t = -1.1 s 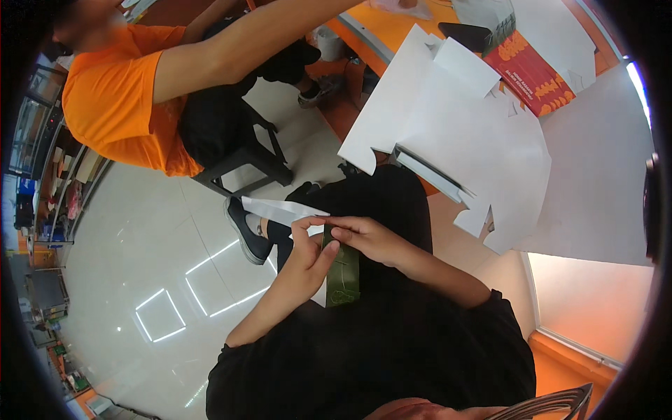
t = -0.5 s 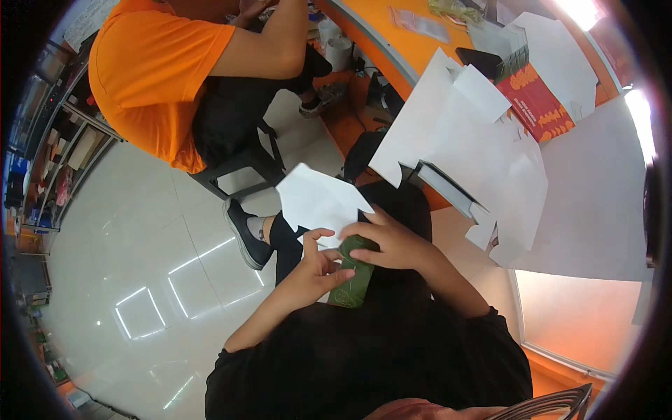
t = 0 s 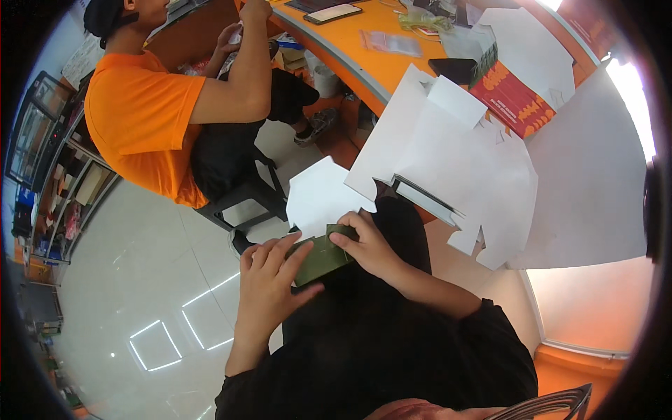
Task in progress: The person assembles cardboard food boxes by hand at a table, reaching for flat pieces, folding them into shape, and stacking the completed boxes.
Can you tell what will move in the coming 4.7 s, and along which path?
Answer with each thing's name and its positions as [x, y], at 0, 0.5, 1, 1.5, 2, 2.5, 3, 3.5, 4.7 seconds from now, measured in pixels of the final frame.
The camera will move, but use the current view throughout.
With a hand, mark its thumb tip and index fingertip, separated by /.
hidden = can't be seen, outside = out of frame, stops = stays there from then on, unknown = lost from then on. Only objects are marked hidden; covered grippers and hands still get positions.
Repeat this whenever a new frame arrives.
red and green cardboard food box: [323, 233] [322, 234] [325, 239] [320, 236] [244, 241] [302, 261] [298, 270] [309, 260] [311, 234]
left hand: [315, 289]/[311, 246] [319, 273]/[321, 245] [320, 273]/[321, 248] [323, 272]/[324, 247] [198, 280]/[191, 250] [269, 269]/[279, 256] [277, 276]/[264, 239] [319, 289]/[290, 245] [287, 263]/[274, 246]
right hand: [332, 238]/[339, 229] [333, 238]/[339, 225] [339, 227]/[344, 218] [328, 235]/[329, 227] [349, 252]/[348, 218] [312, 288]/[303, 270] [304, 290]/[305, 278] [316, 252]/[303, 254] [301, 261]/[302, 258]

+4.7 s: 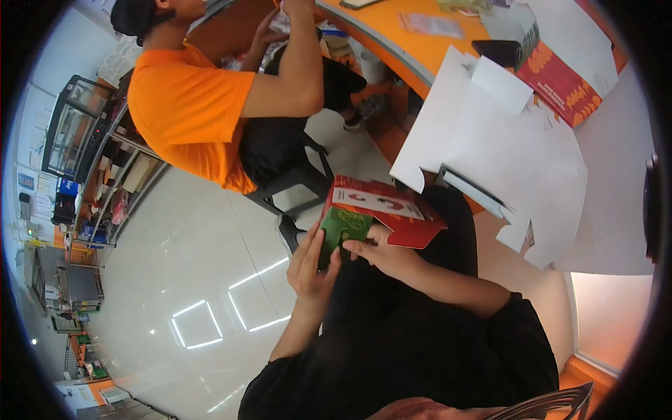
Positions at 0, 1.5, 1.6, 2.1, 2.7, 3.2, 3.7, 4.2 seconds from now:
red and green cardboard food box: [357, 218] [223, 178] [281, 112] [559, 3] outside hidden [616, 101] [581, 96]
stack of folded red food boxes: [559, 71] [559, 71] [559, 71] [559, 71] [556, 68] [556, 132] [534, 154] [524, 153]
left hand: [332, 247]/[318, 228] [204, 236]/[215, 201] [238, 189]/[263, 152] outside/[530, 9] outside outside [552, 35]/[536, 15] [525, 72]/[502, 59]
right hand: [345, 245]/[347, 243] [506, 288]/[502, 270] [538, 270]/[545, 248] [594, 91]/[595, 80] [570, 83]/[583, 92] [575, 163]/[593, 179] [577, 176]/[581, 194] [577, 169]/[581, 167]

